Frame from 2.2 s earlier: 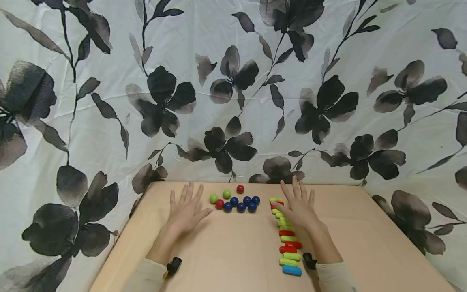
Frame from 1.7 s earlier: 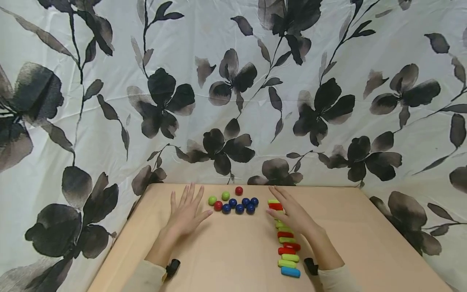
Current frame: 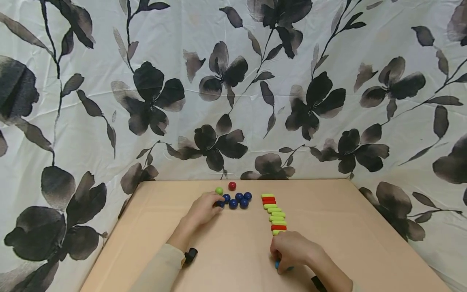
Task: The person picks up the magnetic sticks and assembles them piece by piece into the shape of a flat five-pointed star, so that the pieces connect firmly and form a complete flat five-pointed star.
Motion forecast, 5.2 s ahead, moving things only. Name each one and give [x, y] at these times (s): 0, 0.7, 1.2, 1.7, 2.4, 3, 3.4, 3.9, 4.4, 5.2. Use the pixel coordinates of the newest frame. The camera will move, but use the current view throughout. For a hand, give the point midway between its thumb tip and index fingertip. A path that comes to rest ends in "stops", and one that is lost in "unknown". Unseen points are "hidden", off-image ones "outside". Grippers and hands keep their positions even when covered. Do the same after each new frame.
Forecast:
light blue magnetic stick: [282, 265] [241, 219] [227, 223] [222, 225] [219, 225] stops
dark blue magnetic ball: [220, 204] [213, 220] [214, 224] [210, 224] [207, 222] stops
dark blue magnetic ball: [244, 203] [244, 203] [244, 203] [244, 203] [243, 202] [245, 207] [241, 215] [232, 219] stops
left hand: [222, 205] [215, 224] stops
right hand: [277, 270] [235, 225] [222, 228] [218, 230] [237, 201] [242, 210] [237, 219] [228, 225] [229, 221] [261, 189]

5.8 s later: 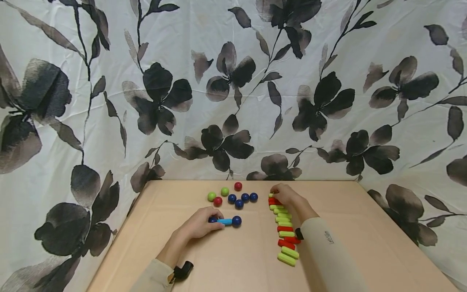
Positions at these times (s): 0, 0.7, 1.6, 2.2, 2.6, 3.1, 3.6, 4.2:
light blue magnetic stick: [225, 221] [224, 220] [224, 221] [215, 221] hidden hidden hidden hidden
dark blue magnetic ball: [236, 221] [236, 220] [236, 221] [222, 221] [219, 219] stops
dark blue magnetic ball: [239, 204] [239, 204] [239, 204] [239, 204] [239, 204] [240, 208] [244, 216] [240, 218]
lime green magnetic stick: [272, 195] [273, 194] [246, 222] [232, 223] [231, 221] stops
right hand: [270, 196] [272, 195] [242, 225] [233, 228] [238, 206] [237, 209] [240, 219] [235, 223]

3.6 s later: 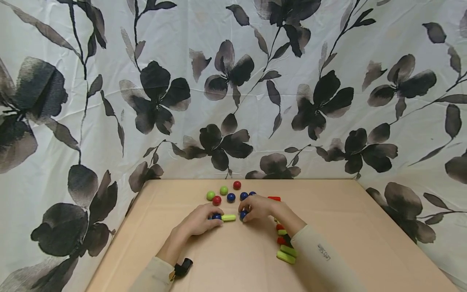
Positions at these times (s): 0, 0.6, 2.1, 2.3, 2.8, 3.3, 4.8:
dark blue magnetic ball: [243, 215] [239, 218] [240, 219] [240, 220] [237, 219] [235, 221] [222, 219]
lime green magnetic stick: [228, 217] [228, 219] [228, 219] [228, 220] [224, 219] [223, 221] [213, 218]
lime green magnetic stick: [285, 257] [285, 257] [279, 253] [264, 234] [247, 220] [244, 224] [233, 220]
right hand: [239, 218] [235, 222] [276, 254] [262, 238] [246, 224] [243, 226] [249, 194]

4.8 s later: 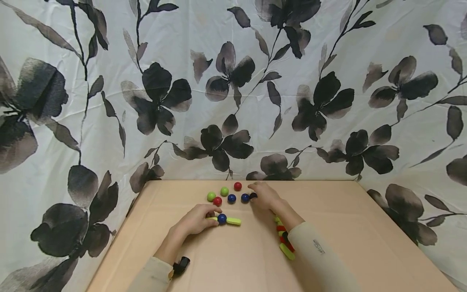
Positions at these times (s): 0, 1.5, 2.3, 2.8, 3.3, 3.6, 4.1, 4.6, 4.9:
dark blue magnetic ball: hidden [169, 244] [168, 244] [168, 244] [168, 244] [168, 244] [168, 244] [175, 240] [180, 239]
dark blue magnetic ball: [253, 196] [240, 218] [240, 219] [240, 220] [240, 220] [239, 220] [239, 219] [239, 220] [249, 221]
lime green magnetic stick: [287, 251] [287, 251] [287, 251] [271, 244] [251, 220] [248, 222] [248, 220] [253, 224] [256, 227]
left hand: [218, 219] [224, 222] [223, 220] [223, 220] [223, 221] [223, 220] [222, 220] [217, 219] [203, 221]
right hand: [249, 195] [236, 222] [285, 250] [269, 246] [247, 224] [246, 224] [244, 222] [236, 224] [244, 225]

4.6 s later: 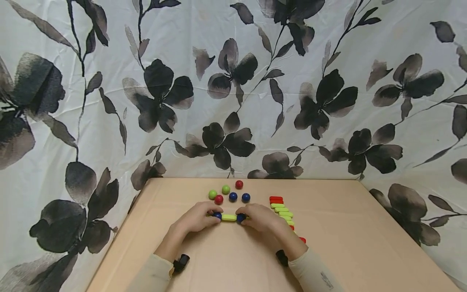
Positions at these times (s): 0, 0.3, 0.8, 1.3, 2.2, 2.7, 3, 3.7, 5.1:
dark blue magnetic ball: [177, 238] [181, 236] [183, 236] [187, 238] [186, 238] [179, 239] stops
dark blue magnetic ball: [217, 216] [227, 215] [228, 216] [228, 212] [226, 211] hidden hidden hidden hidden
dark blue magnetic ball: [241, 218] [250, 220] [251, 220] [249, 222] [246, 221] [242, 220] stops
dark blue magnetic ball: [246, 198] [246, 198] [246, 198] [246, 198] [246, 198] [246, 198] [247, 198] [263, 236] [257, 240]
lime green magnetic stick: [229, 217] [239, 218] [240, 219] [238, 217] [235, 216] stops
lime green magnetic stick: [254, 223] [257, 225] [262, 229] [259, 234] [256, 233] [249, 230] stops
left hand: [219, 218] [204, 219] [204, 223] [206, 221] [215, 216] [235, 219] stops
right hand: [237, 222] [246, 224] [248, 224] [244, 225] [241, 224] [243, 198] [243, 202] [259, 241] [263, 234]

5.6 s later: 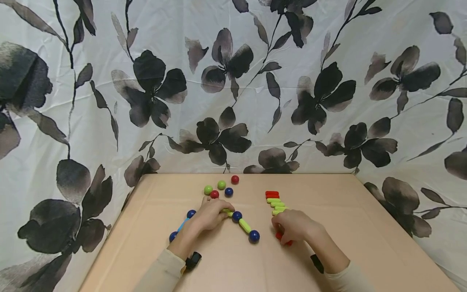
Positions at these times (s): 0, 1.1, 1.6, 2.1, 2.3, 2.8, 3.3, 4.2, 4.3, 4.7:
light blue magnetic stick: [182, 225] [182, 225] [183, 229] [189, 232] [197, 231] [202, 227] [204, 231] stops
dark blue magnetic ball: [174, 237] [174, 237] [175, 238] [184, 243] [193, 242] [200, 243] [203, 243] [208, 242] stops
dark blue magnetic ball: [191, 214] [191, 214] [192, 216] [196, 217] [201, 216] [204, 217] stops
dark blue magnetic ball: [237, 217] [237, 217] [237, 217] [239, 216] [241, 215] [242, 213] stops
dark blue magnetic ball: [254, 236] [254, 236] [255, 238] [256, 238] [256, 238] [254, 238] [249, 238] [240, 233] stops
lime green magnetic stick: hidden hidden [205, 211] [208, 211] [211, 209] stops
red magnetic stick: [284, 238] [261, 250] [262, 251] [261, 250] [260, 251] [254, 252] [247, 252] [230, 244] [229, 243] [225, 240]
left hand: [230, 214] [228, 214] [193, 222] [191, 238] [197, 237] [196, 243] [203, 246] [209, 245] stops
right hand: [279, 240] [256, 236] [258, 250] [257, 253] [257, 253] [250, 252] [241, 251] [229, 246] [228, 245] [226, 242]

